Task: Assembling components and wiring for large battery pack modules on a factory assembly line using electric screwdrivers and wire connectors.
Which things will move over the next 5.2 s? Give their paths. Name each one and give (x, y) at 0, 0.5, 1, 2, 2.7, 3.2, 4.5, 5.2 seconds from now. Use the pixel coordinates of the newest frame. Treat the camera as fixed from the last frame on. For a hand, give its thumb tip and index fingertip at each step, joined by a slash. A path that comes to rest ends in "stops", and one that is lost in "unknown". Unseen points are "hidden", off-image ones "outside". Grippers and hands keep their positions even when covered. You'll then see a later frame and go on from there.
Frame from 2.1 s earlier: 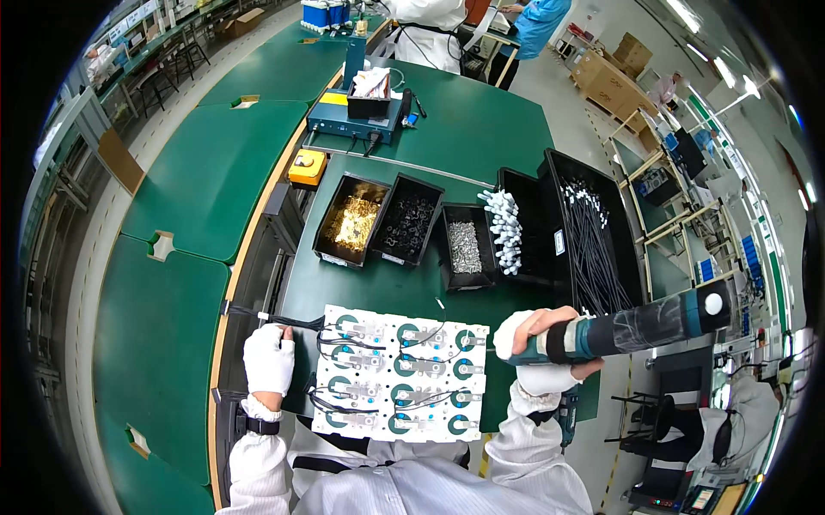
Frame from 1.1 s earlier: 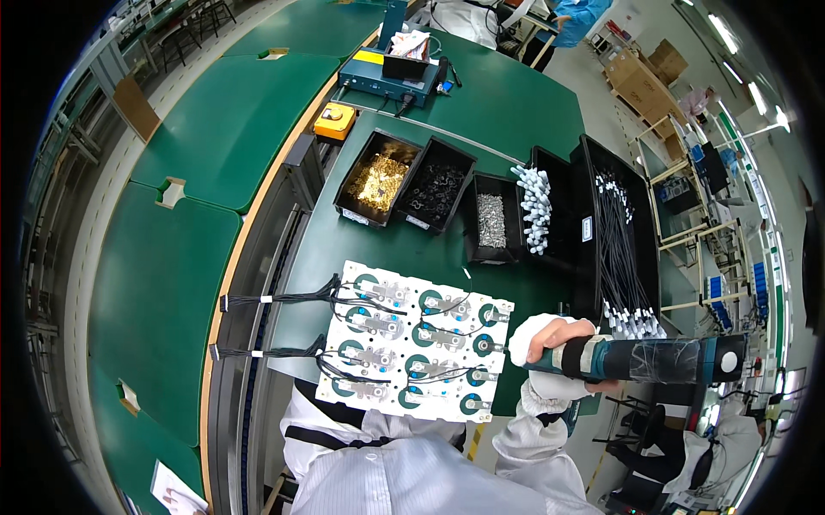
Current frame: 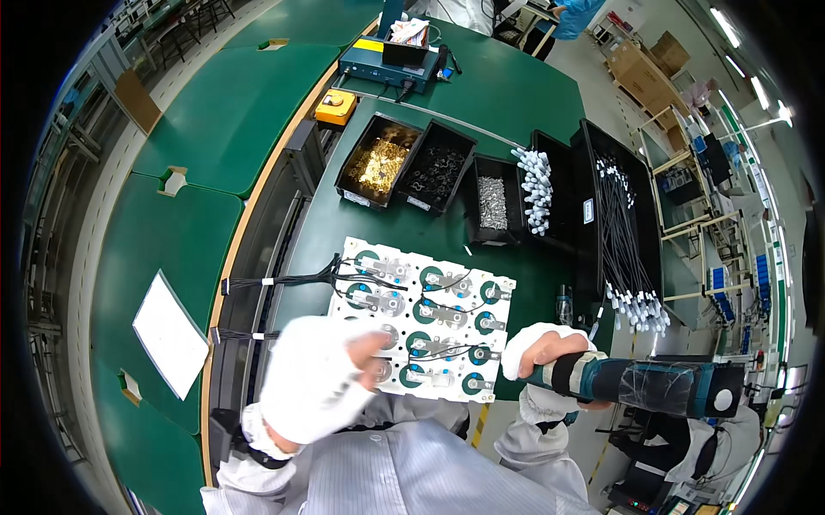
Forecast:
teal and black electric screwdriver: (632, 384) (641, 420) (611, 449) (523, 329) (530, 328) stops
black cable with white connector: hidden hidden hidden hidden (524, 267) (353, 417) (362, 416) (350, 411)
left hand: (368, 367)/(381, 339) (466, 374)/(465, 367) (531, 227)/(524, 216) (530, 226)/(523, 221) (522, 311)/(500, 308) (402, 237)/(384, 264) (457, 365)/(453, 353) (461, 364)/(451, 358)
right hand: (587, 406)/(540, 361) (564, 409)/(546, 401) (525, 414)/(504, 406) (515, 342)/(531, 334) (551, 224)/(551, 217) (351, 514)/(345, 505) (490, 363)/(496, 354) (479, 369)/(486, 356)

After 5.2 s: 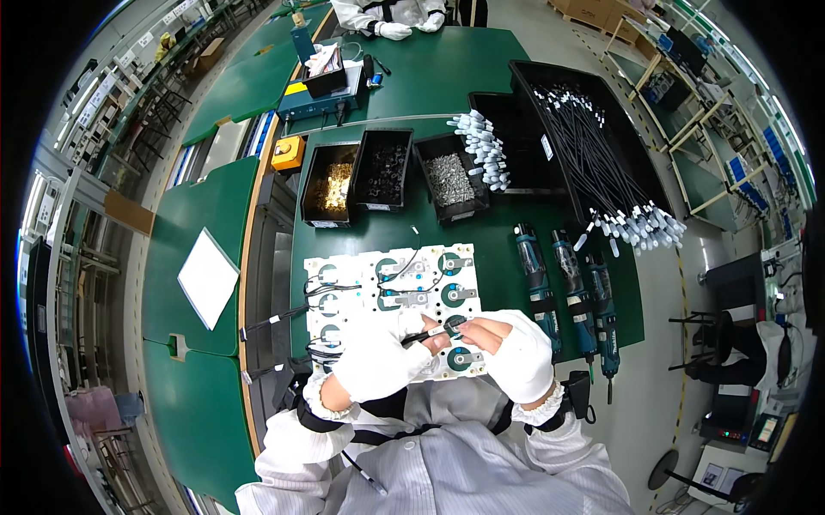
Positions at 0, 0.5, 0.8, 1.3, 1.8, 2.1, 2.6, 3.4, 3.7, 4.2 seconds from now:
black cable with white connector: (346, 406) (334, 386) (346, 411) (356, 410) (360, 415) (360, 417) (348, 391) (332, 376) (300, 382) (300, 382)
left hand: (444, 342)/(439, 338) (377, 293)/(369, 284) (430, 376)/(431, 364) (435, 372)/(438, 367) (446, 366)/(450, 358) (445, 374)/(446, 366) (403, 359)/(387, 363) (302, 362)/(296, 362) (342, 393)/(344, 389) (292, 234)/(287, 263)
right hand: (470, 343)/(464, 327) (479, 358)/(472, 353) (482, 339)/(472, 328) (485, 362)/(478, 353) (507, 351)/(483, 345) (501, 360)/(484, 355) (505, 361)/(494, 357) (527, 283)/(541, 261) (573, 273)/(574, 261) (385, 509)/(391, 494)

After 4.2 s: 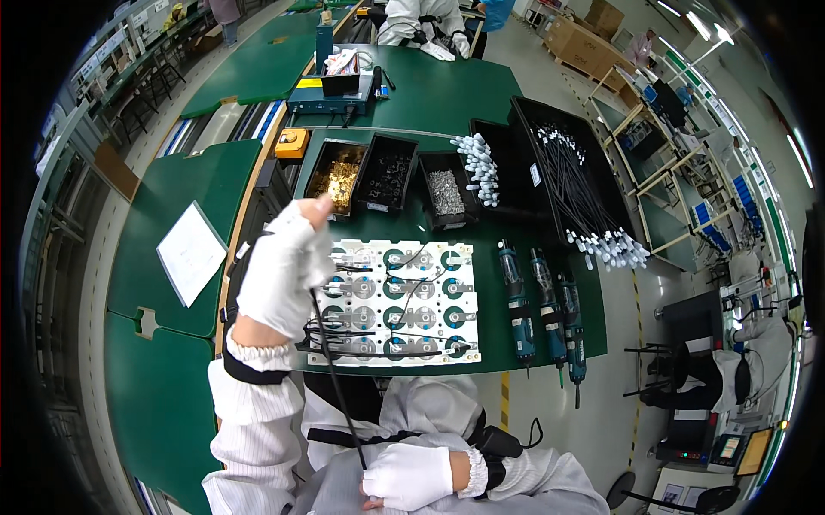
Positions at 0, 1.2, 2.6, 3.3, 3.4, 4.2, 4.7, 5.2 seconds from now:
black cable with white connector: (335, 380) (355, 361) (356, 359) (362, 361) (363, 362) (339, 327) (331, 320) (342, 319)
left hand: (328, 204)/(317, 231) (450, 318)/(446, 319) (422, 325)/(433, 313) (441, 325)/(440, 320) (446, 326)/(444, 321) (299, 298)/(288, 307) (419, 339)/(428, 322) (459, 330)/(455, 324)
right hand: (375, 504)/(379, 490) (471, 315)/(475, 305) (484, 325)/(478, 323) (488, 323)/(477, 320) (487, 323)/(475, 320) (485, 321)/(482, 319) (480, 324)/(481, 318) (509, 330)/(527, 320)

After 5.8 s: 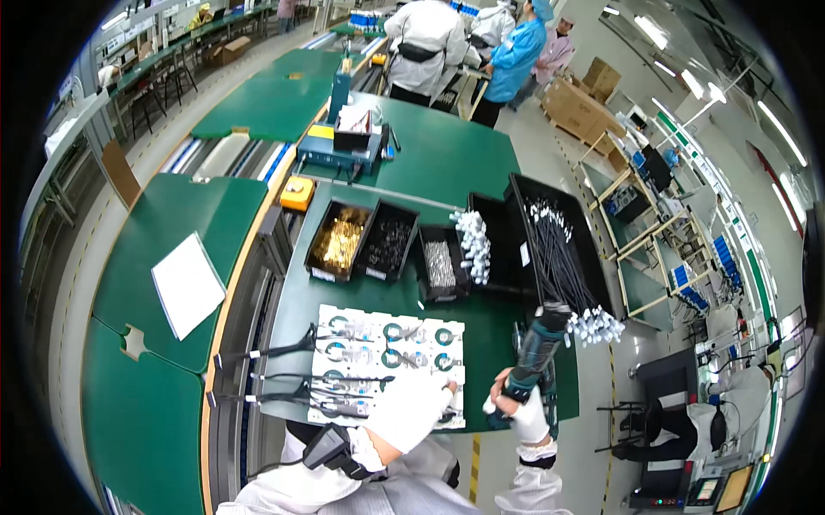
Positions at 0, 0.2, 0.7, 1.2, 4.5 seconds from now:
teal and black electric screwdriver: (532, 360) (594, 397) (575, 389) (606, 405) (499, 342)
right hand: (500, 402)/(498, 383) (548, 423)/(520, 386) (534, 417)/(498, 381) (568, 454)/(522, 399) (424, 401)/(423, 397)

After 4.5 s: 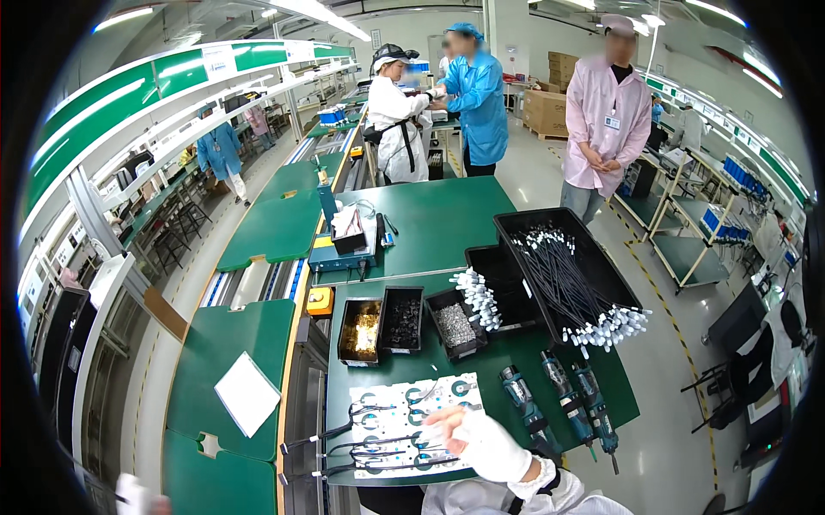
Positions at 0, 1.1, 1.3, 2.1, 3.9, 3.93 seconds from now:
black cable with white connector: hidden (421, 509) (417, 505) (402, 488) (411, 424) (414, 423)
right hand: (445, 443)/(445, 441) (480, 475)/(477, 467) (495, 410)/(498, 404) (479, 402)/(478, 396) (471, 403)/(467, 389) (470, 401)/(468, 388)

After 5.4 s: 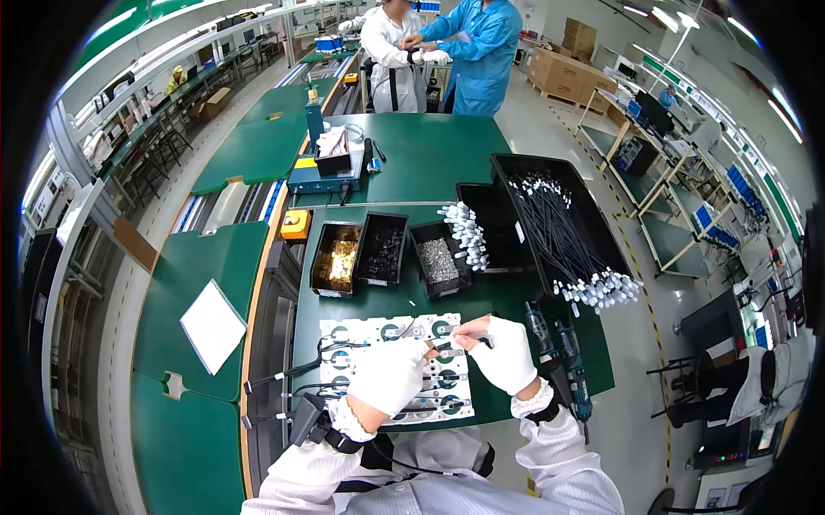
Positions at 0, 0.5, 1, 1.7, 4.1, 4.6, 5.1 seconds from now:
black cable with white connector: (374, 440) (374, 440) (375, 436) (351, 373) (350, 356) stops
left hand: (431, 356)/(432, 350) (433, 356)/(434, 351) (438, 355)/(440, 351) (374, 362)/(366, 363) unknown
right hand: (460, 338)/(459, 330) (476, 350)/(462, 344) (473, 346)/(468, 345) (469, 353)/(462, 345) (456, 334)/(467, 328) (452, 333)/(463, 327) (441, 362)/(438, 357)

